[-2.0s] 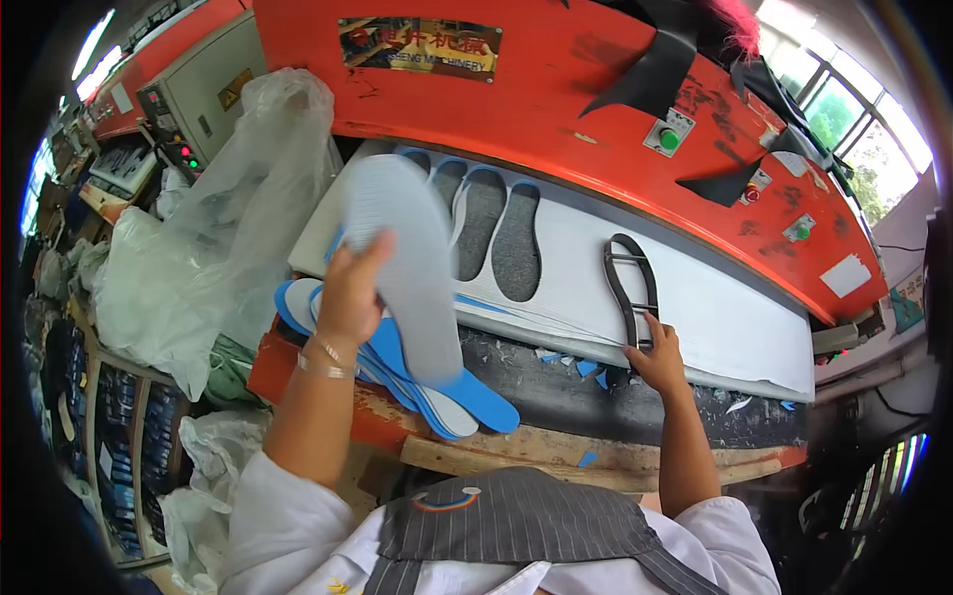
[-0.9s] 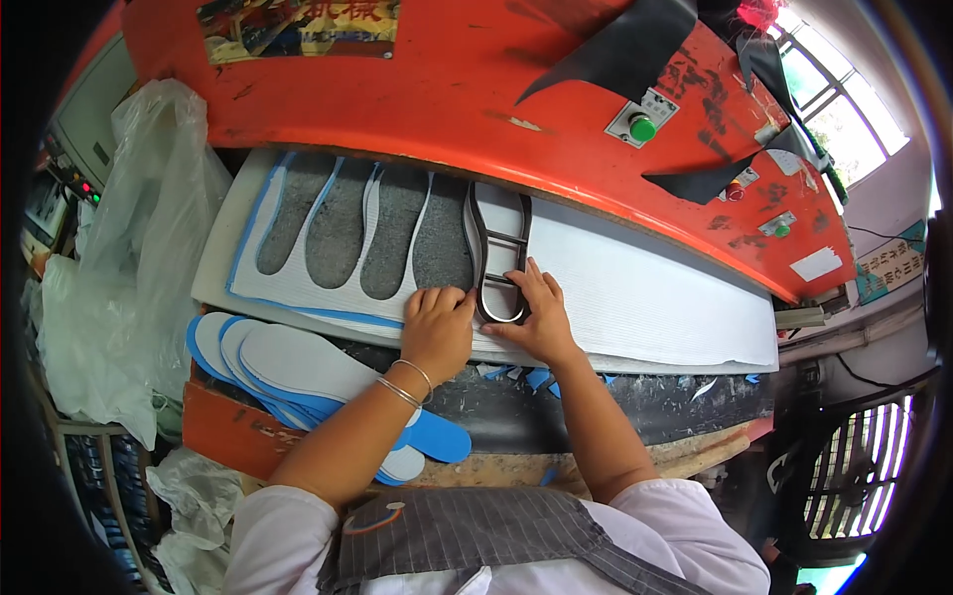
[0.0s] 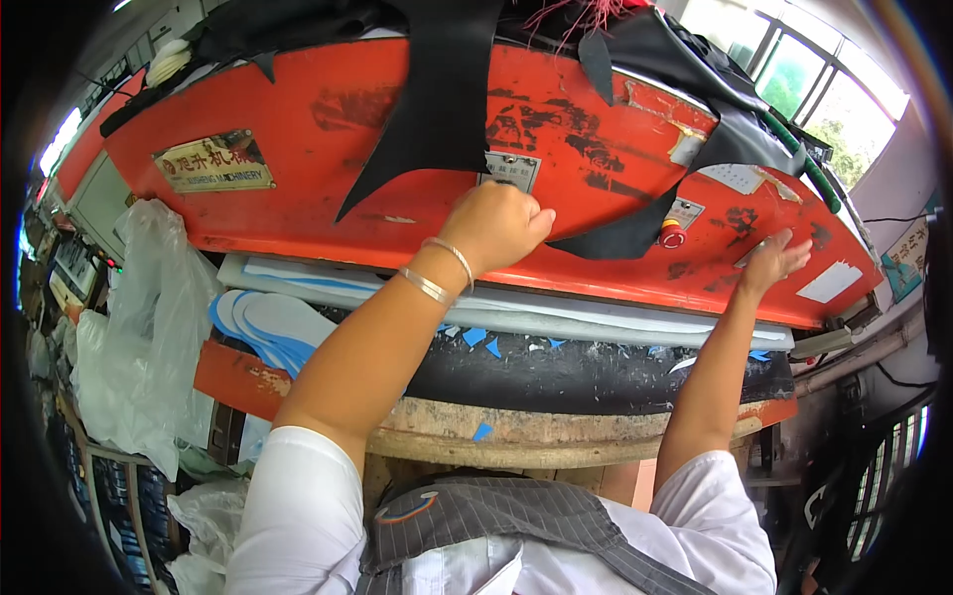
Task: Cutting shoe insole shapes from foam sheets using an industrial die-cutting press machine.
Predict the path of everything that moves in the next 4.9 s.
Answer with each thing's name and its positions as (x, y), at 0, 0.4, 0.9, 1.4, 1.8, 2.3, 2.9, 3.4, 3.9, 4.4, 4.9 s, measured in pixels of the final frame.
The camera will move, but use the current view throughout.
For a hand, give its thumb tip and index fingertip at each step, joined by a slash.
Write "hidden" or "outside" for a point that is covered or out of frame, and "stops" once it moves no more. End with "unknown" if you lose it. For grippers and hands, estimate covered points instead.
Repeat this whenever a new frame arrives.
metal insole cutting die: hidden hidden (430, 263) (444, 312) (435, 327) (478, 365) (552, 375) (537, 414) (581, 472) (588, 362) (550, 352)
blue foam insole bunch: hidden hidden hidden hidden hidden (442, 358) (502, 353) (430, 387) (563, 473) (395, 499) (399, 469)
left hand: (552, 214)/(515, 234) (461, 420)/(447, 427) (462, 432)/(449, 437) (423, 412)/(416, 376) (417, 431)/(413, 398) (425, 417)/(411, 371) (479, 371)/(472, 364) (431, 405)/(419, 360) (604, 532)/(578, 435) (336, 430)/(297, 417) (392, 443)/(383, 422)
right hand: (783, 227)/(806, 238) (512, 457)/(510, 410) (488, 453)/(487, 429) (438, 378)/(440, 370) (434, 395)/(438, 395) (523, 434)/(535, 437) (516, 388)/(564, 359) (510, 458)/(552, 390) (568, 518)/(560, 481) (607, 373)/(597, 371) (533, 410)/(566, 380)

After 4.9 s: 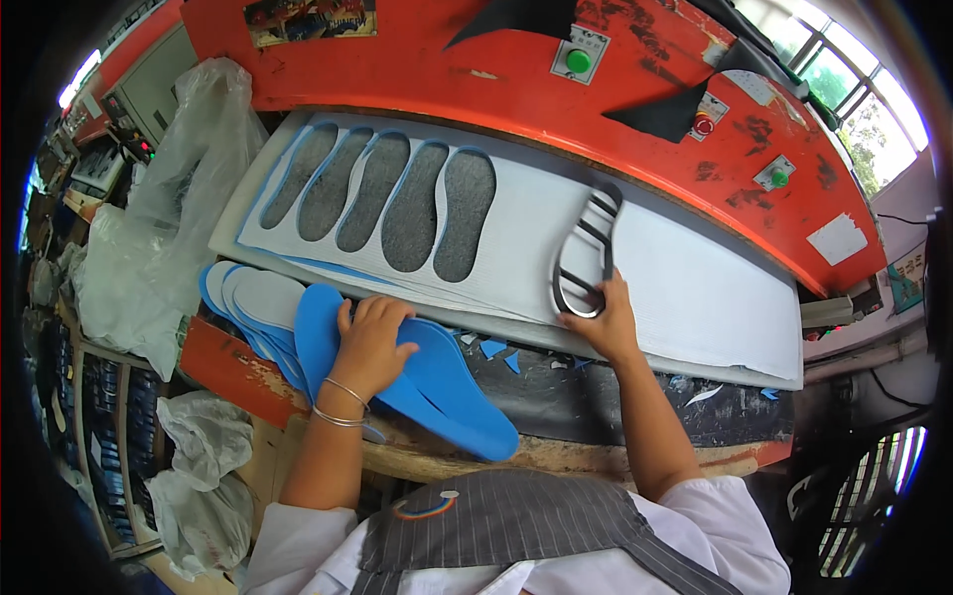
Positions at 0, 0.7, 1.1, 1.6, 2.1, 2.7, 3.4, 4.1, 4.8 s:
metal insole cutting die: (587, 253) (514, 235) (514, 241) hidden hidden (531, 198) (534, 185) (705, 284) (658, 339)
blue foam insole bunch: (417, 372) (396, 380) (425, 423) stops
blue foam insole: hidden hidden hidden hidden hidden hidden (504, 236) (604, 332) (438, 363)
left hand: (415, 338)/(409, 312) (350, 372)/(355, 357) (391, 302)/(385, 282) (627, 138)/(585, 160) (534, 416)/(515, 414) (543, 443)/(514, 423) (496, 345)/(487, 286) (545, 324)/(559, 311) (642, 380)/(562, 332)
right hand: (562, 320)/(594, 295) (516, 305)/(542, 267) (506, 316)/(540, 250) (841, 224)/(852, 239) (552, 447)/(561, 404) (567, 409)/(565, 394) (558, 210)/(563, 206) (662, 339)/(672, 340) (670, 372)/(672, 313)

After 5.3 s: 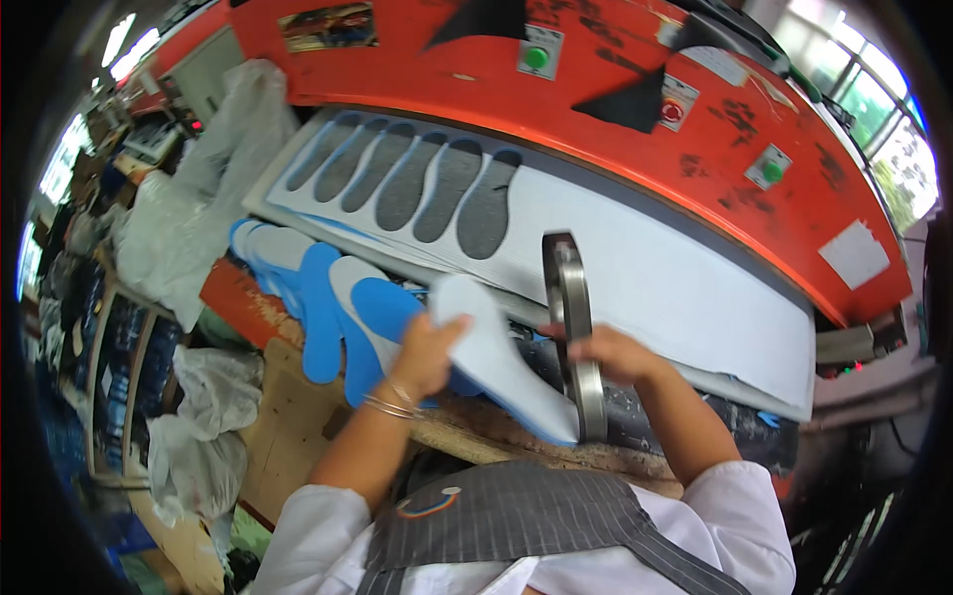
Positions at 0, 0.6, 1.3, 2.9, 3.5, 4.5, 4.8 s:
metal insole cutting die: (573, 330) (546, 218) (541, 223) (547, 179) (530, 210) (669, 290) (665, 283)
white and blue insole stack: (502, 357) (409, 304) stops
white and blue insole bunch: hidden hidden hidden hidden hidden (527, 214) (506, 283)
left hand: (466, 321)/(471, 308) (502, 270)/(506, 247) (500, 261)/(508, 239) (517, 362)/(499, 357) (493, 309)/(497, 270) (514, 212)/(520, 221) (521, 258)/(519, 252)
right hand: (569, 354)/(546, 330) (522, 229)/(562, 210) (518, 282)/(546, 230) (531, 372)/(539, 357) (520, 269)/(523, 265) (637, 358)/(657, 345) (639, 284)/(674, 270)

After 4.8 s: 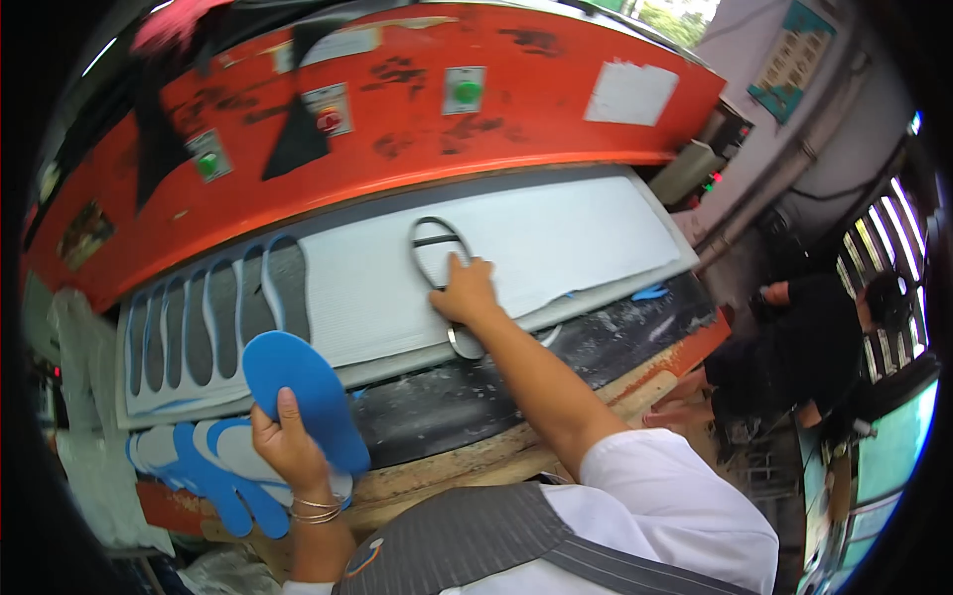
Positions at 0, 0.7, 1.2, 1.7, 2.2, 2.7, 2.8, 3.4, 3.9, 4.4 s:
metal insole cutting die: (447, 283) (466, 352) (470, 294) (485, 287) (485, 287) (465, 313) (479, 312) (369, 297) (334, 309) (332, 320)
white and blue layered foam sheet: (372, 283) (372, 283) (372, 283) (412, 257) (400, 281) (369, 302) stops
white and blue insole bunch: (305, 402) (429, 411) (320, 458) stops
left hand: (283, 390)/(283, 383) (382, 379)/(369, 356) (266, 364)/(246, 348) (294, 305)/(278, 330) (303, 319)/(293, 342) (323, 345)/(310, 337) (328, 351)/(314, 339) (335, 352)/(327, 328) (332, 357)/(328, 333) (286, 331)/(280, 313)
right hand: (427, 299)/(455, 257) (517, 404)/(448, 376) (486, 271)/(476, 235) (647, 218)/(663, 232) (666, 231)/(670, 237) (515, 318)/(493, 297) (487, 329)/(477, 338) (383, 370)/(399, 324) (383, 370)/(381, 329) (400, 274)/(418, 225)

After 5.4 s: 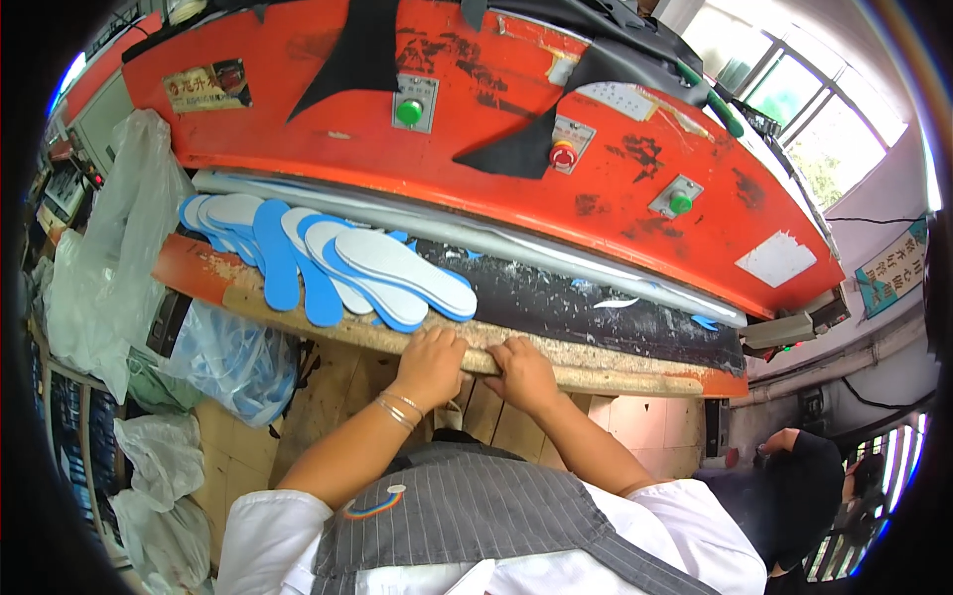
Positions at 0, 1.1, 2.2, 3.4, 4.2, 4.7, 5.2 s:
metal insole cutting die: hidden (465, 195) (597, 304) (517, 235) (510, 226) (532, 250) (532, 250)
blue foam insole: hidden (458, 232) (423, 340) (455, 306) stops
left hand: (463, 375)/(463, 351) (446, 307)/(445, 262) (387, 352)/(406, 295) (456, 287)/(449, 249) (483, 282)/(486, 258) (416, 113)/(412, 119) (487, 422)/(484, 392)
right hand: (490, 381)/(492, 351) (488, 225)/(494, 225) (615, 325)/(581, 290) (501, 227)/(526, 227) (499, 298)/(519, 253) (723, 181)/(750, 182) (501, 421)/(506, 378)

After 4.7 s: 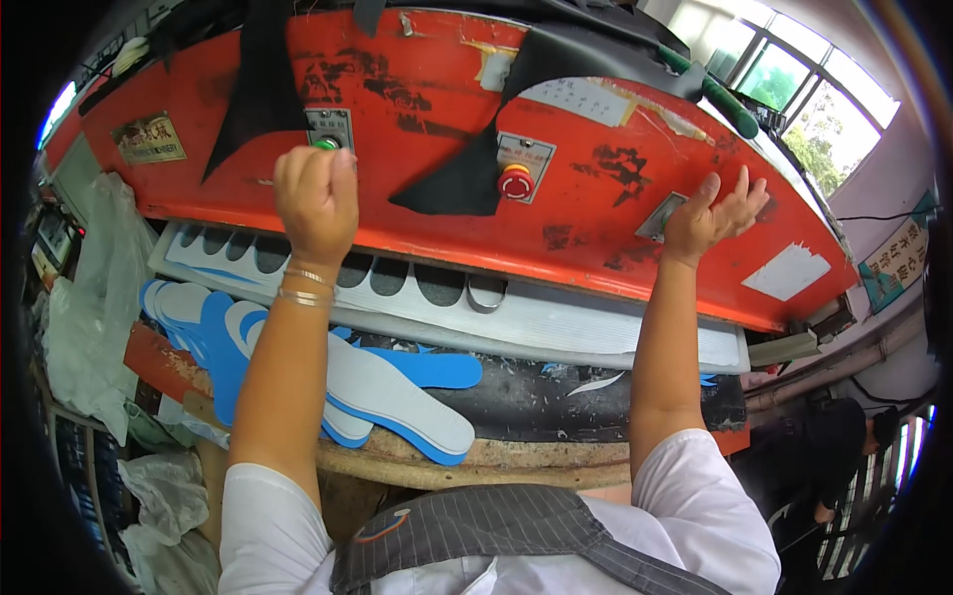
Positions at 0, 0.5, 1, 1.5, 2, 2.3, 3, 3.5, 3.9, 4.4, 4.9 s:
metal insole cutting die: (485, 290) (485, 290) (485, 290) (481, 279) (483, 260) (555, 356) (646, 381) (705, 456) (720, 413) (583, 402) (604, 311)
blue and white insole bunch: hidden hidden hidden hidden (485, 279) (509, 299) (550, 310) (641, 463) (561, 440) (478, 373) (441, 418)
left hand: (347, 149)/(347, 155) (475, 463)/(469, 431) (469, 452)/(466, 428) (477, 357)/(473, 323) (477, 374)/(475, 333) (511, 309)/(511, 266) (572, 314)/(560, 315) (609, 401)/(634, 376) (512, 410)/(508, 401) (464, 372)/(470, 352) (407, 332)/(387, 308)
right hand: (714, 173)/(745, 170) (489, 460)/(490, 417) (492, 453)/(497, 428) (481, 319)/(484, 311) (541, 300)/(548, 301) (586, 431)/(593, 428) (593, 400)/(617, 341) (629, 455)/(634, 405) (670, 396)/(640, 377) (529, 422)/(517, 381) (613, 323)/(598, 299)

